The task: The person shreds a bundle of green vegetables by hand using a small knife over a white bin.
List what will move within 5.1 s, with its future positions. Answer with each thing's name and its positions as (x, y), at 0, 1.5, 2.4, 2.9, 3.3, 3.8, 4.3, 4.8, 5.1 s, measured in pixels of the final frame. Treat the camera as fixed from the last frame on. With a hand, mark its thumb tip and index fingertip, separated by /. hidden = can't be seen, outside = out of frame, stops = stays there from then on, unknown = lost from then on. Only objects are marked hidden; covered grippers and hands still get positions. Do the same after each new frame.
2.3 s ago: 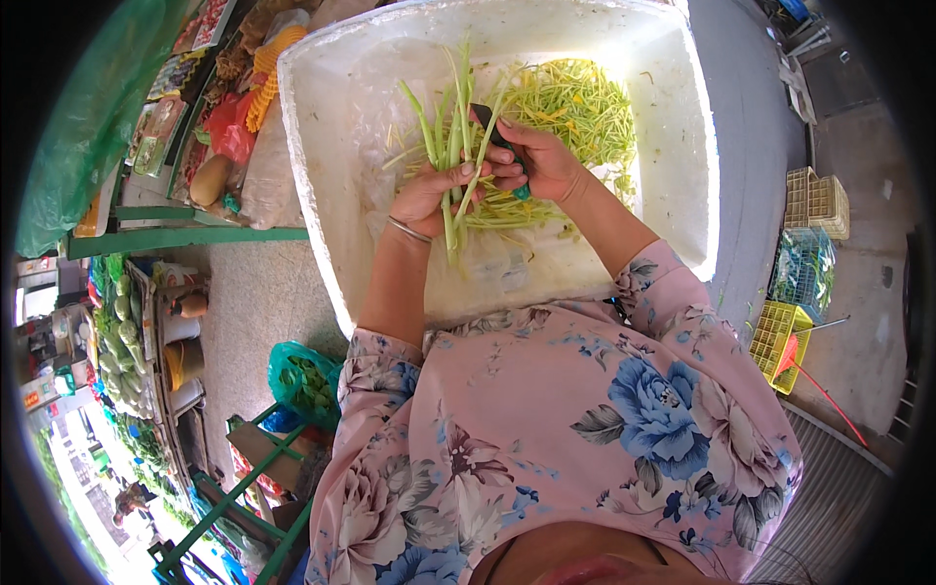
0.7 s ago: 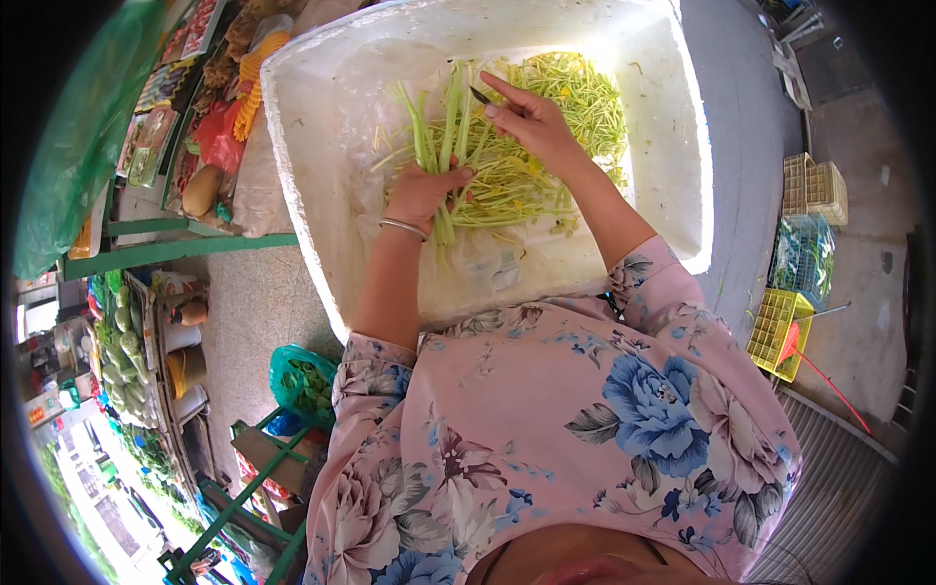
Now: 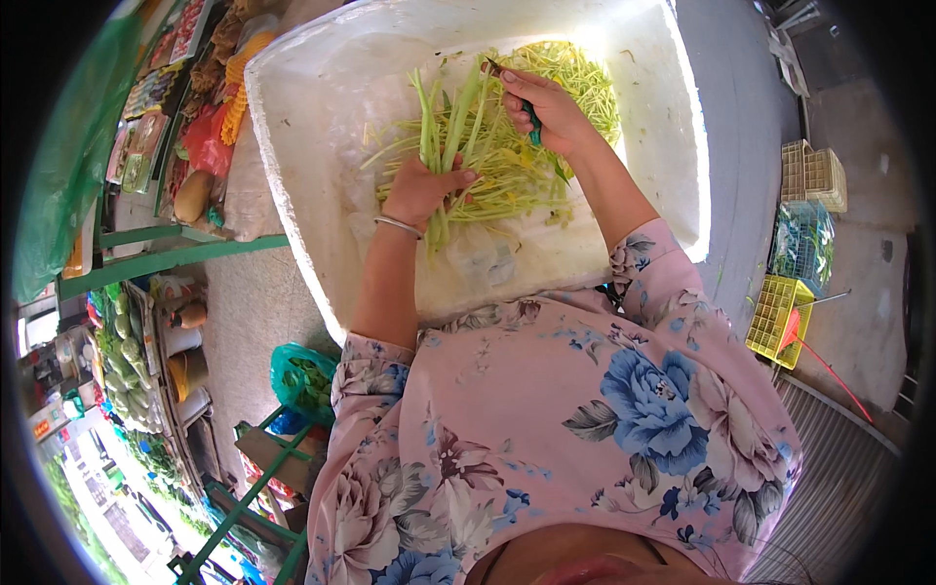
bundle of green vegetable stalks: (442, 140) (392, 145) (375, 150) (386, 151) (399, 143) (413, 141) (421, 141) (427, 144) (355, 147)
small green and black knife: (524, 102) (474, 166) (479, 138) (487, 183) (456, 128) (505, 117) (509, 117) (530, 98) (493, 101)
left hand: (470, 171)/(462, 160) (426, 140)/(419, 133) (407, 140)/(402, 141) (419, 140)/(406, 134) (439, 144)/(426, 135) (442, 149)/(436, 137) (447, 148)/(443, 136) (455, 157)/(451, 143) (385, 145)/(381, 128)
right hand: (510, 75)/(497, 70) (438, 146)/(438, 147) (446, 140)/(454, 144) (453, 194)/(476, 186) (441, 137)/(429, 105) (489, 83)/(479, 69) (492, 88)/(475, 69) (517, 67)/(498, 62) (488, 73)/(506, 65)

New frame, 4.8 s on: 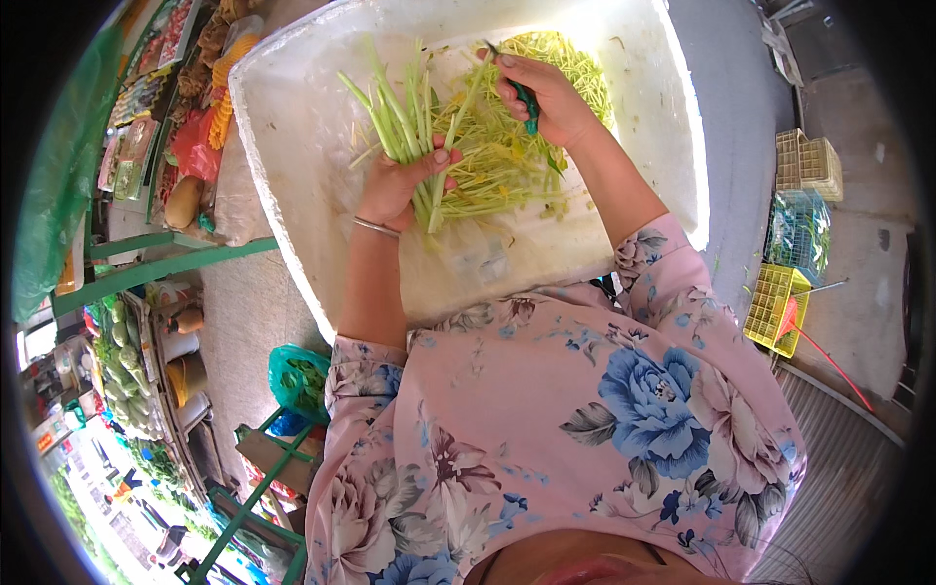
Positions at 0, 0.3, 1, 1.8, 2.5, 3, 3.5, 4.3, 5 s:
bundle of green vegetable stalks: (414, 142) (341, 147) (319, 154) (403, 137) (419, 139) (401, 138) (424, 132) (341, 140) (309, 152)
small green and black knife: (518, 91) (481, 95) (420, 108) (481, 168) (489, 122) (492, 129) (485, 112) (492, 103) (476, 104)
left hand: (443, 154)/(439, 139) (371, 144)/(367, 127) (340, 130)/(338, 126) (435, 129)/(436, 127) (455, 147)/(449, 131) (440, 138)/(430, 127) (465, 155)/(451, 135) (375, 130)/(364, 113) (339, 133)/(336, 133)
right hand: (504, 60)/(484, 55) (475, 67)/(494, 58) (421, 117)/(424, 109) (491, 147)/(448, 142) (459, 125)/(460, 129) (467, 132)/(482, 126) (469, 117)/(469, 85) (476, 113)/(482, 105) (473, 119)/(473, 109)

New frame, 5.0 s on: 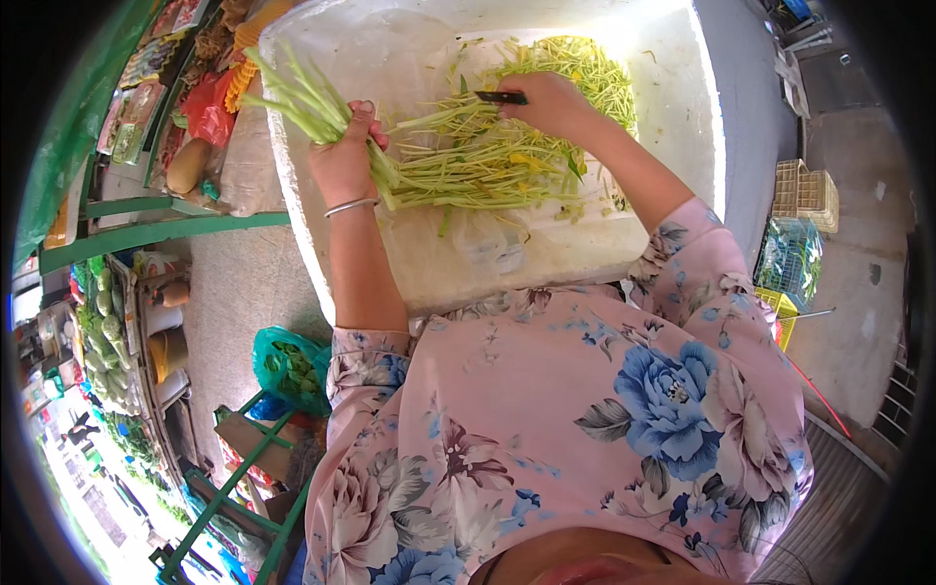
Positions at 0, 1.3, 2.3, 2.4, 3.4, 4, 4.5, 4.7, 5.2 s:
bundle of green vegetable stalks: (333, 123) (435, 114) (336, 111) (335, 110) (365, 98) (453, 124) (389, 117) (406, 117) (437, 125)
small green and black knife: (506, 98) (513, 109) (465, 125) (463, 131) (517, 119) (518, 146) (552, 145) (515, 130) (507, 127)
left hand: (368, 107)/(364, 108) (479, 135)/(465, 126) (372, 105)/(358, 96) (370, 105)/(355, 96) (394, 113)/(386, 107) (441, 152)/(438, 130) (420, 118)/(420, 110) (431, 121)/(437, 109) (459, 135)/(470, 115)
right hand: (502, 113)/(502, 103) (506, 109)/(503, 88) (472, 138)/(481, 133) (472, 143)/(478, 137) (503, 140)/(504, 131) (490, 134)/(485, 144) (502, 103)/(493, 111) (487, 93)/(460, 93) (501, 95)/(459, 94)

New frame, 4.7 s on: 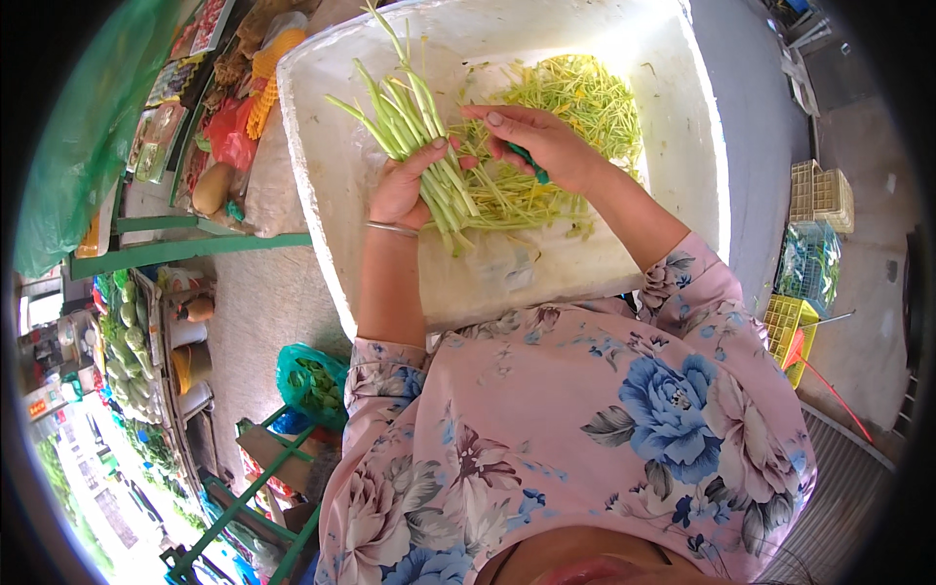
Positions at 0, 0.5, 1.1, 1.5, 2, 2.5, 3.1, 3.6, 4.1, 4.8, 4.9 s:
bundle of green vegetable stalks: (418, 143) (446, 151) (461, 154) (460, 154) (462, 160) (403, 149) (406, 151) (423, 154) (422, 152) (470, 146) (455, 141)
small green and black knife: (519, 152) (511, 150) (544, 135) (567, 121) (575, 116) (552, 132) (528, 151) (506, 164) (494, 158) (542, 173) (538, 166)
left hand: (441, 147)/(447, 135) (467, 160)/(477, 140) (487, 167)/(490, 154) (488, 171)/(489, 161) (487, 176)/(487, 170) (434, 145)/(429, 140) (444, 152)/(444, 154) (462, 156)/(460, 159) (459, 166)/(460, 166) (484, 175)/(476, 161) (478, 172)/(470, 160)
right hand: (490, 118)/(467, 119) (503, 120)/(465, 120) (517, 102)/(495, 103) (546, 82)/(526, 78) (558, 77)/(536, 72) (501, 151)/(519, 133) (501, 139)/(499, 152) (475, 170)/(483, 172) (489, 175)/(499, 169) (508, 162)/(512, 175) (511, 151)/(508, 165)

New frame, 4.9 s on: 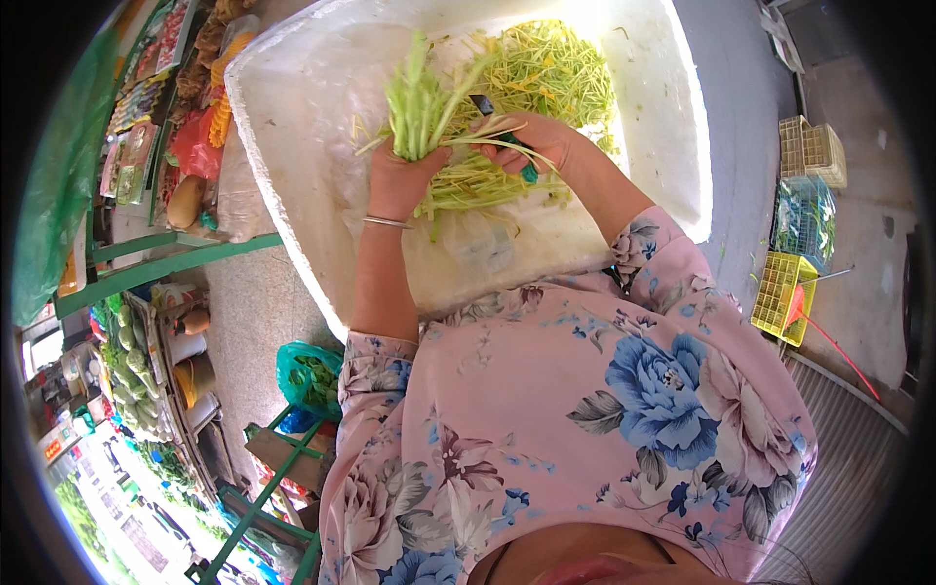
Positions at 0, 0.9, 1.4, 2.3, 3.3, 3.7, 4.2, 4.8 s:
bundle of green vegetable stalks: (418, 121) (410, 139) (406, 142) (410, 143) (367, 133) (419, 132) (410, 132) (378, 139)
small green and black knife: (507, 137) (498, 108) (507, 87) (475, 127) (516, 117) (496, 115) (509, 89) (478, 130)
left hand: (445, 151)/(437, 139) (447, 154)/(448, 154) (439, 154)/(439, 157) (446, 153)/(449, 140) (403, 142)/(397, 134) (449, 154)/(444, 140) (452, 153)/(440, 135) (409, 134)/(402, 125)
right hand: (478, 125)/(476, 140) (471, 103)/(459, 90) (481, 97)/(480, 62) (449, 126)/(447, 135) (516, 135)/(519, 125) (495, 125)/(489, 106) (490, 85)/(493, 62) (447, 136)/(453, 140)

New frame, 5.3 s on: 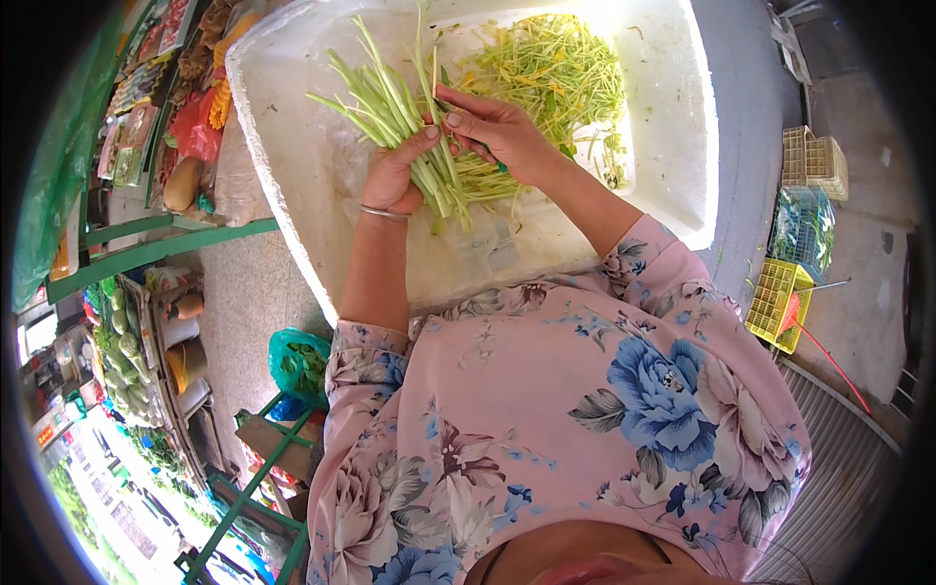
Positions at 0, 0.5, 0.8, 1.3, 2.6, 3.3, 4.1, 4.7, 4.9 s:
bundle of green vegetable stalks: (401, 126) (415, 125) (427, 123) (426, 133) (330, 121) (346, 112) (400, 119) (420, 122) (419, 124)
small green and black knife: (471, 132) (486, 79) (501, 95) (529, 97) (519, 109) (526, 95) (526, 97) (577, 87) (542, 75)
left hand: (433, 129)/(435, 114) (452, 141)/(441, 121) (460, 147)/(453, 124) (456, 159)/(452, 133) (368, 125)/(358, 119) (377, 125)/(366, 123) (443, 136)/(432, 124) (460, 136)/(452, 127) (458, 136)/(450, 128)
right hand: (449, 113)/(435, 93) (476, 86)/(474, 49) (474, 96)/(470, 70) (506, 69)/(494, 71) (514, 129)/(517, 117) (529, 110)/(530, 94) (487, 80)/(496, 77) (583, 47)/(559, 56) (509, 54)/(506, 63)

